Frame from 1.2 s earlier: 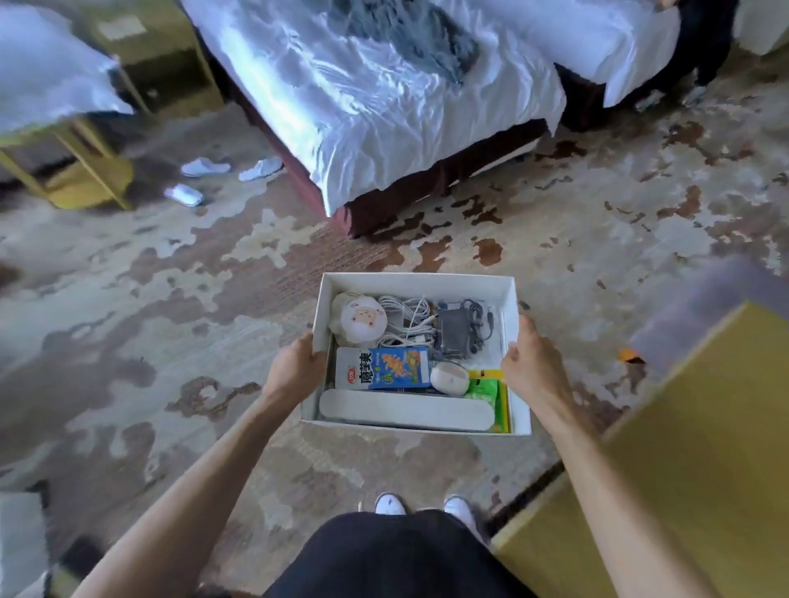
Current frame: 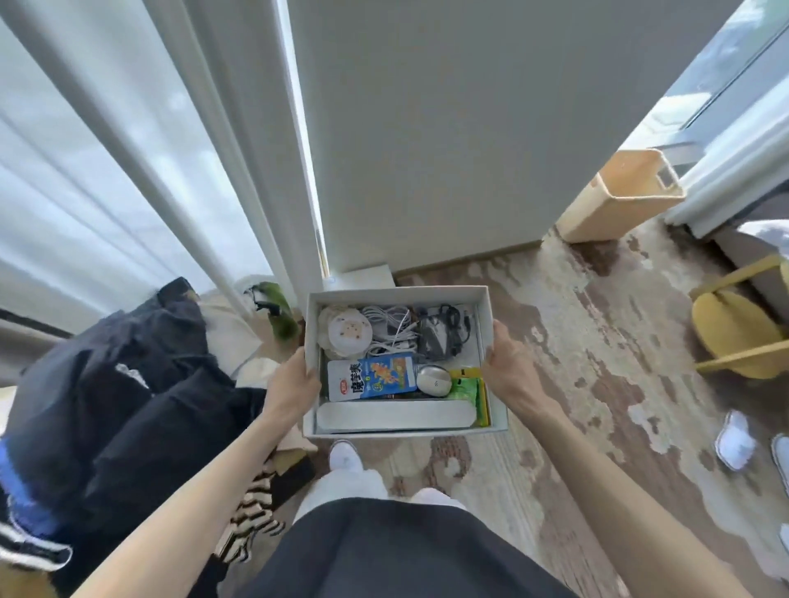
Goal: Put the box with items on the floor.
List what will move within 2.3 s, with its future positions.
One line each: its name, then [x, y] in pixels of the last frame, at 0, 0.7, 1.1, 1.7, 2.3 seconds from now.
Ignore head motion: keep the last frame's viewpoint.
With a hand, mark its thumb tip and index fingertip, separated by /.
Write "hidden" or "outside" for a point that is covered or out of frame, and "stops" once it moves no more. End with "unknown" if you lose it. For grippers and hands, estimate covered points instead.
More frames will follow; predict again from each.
white cardboard box filled with items: [402, 363] [376, 239] [366, 244] [363, 273] [361, 275]
left hand: [319, 363]/[319, 360] [316, 252]/[317, 251] [309, 259]/[306, 263] [320, 287]/[320, 289] [321, 290]/[320, 290]
right hand: [492, 352]/[486, 327] [435, 230]/[435, 220] [417, 233]/[418, 222] [404, 261]/[403, 253] [400, 266]/[397, 256]

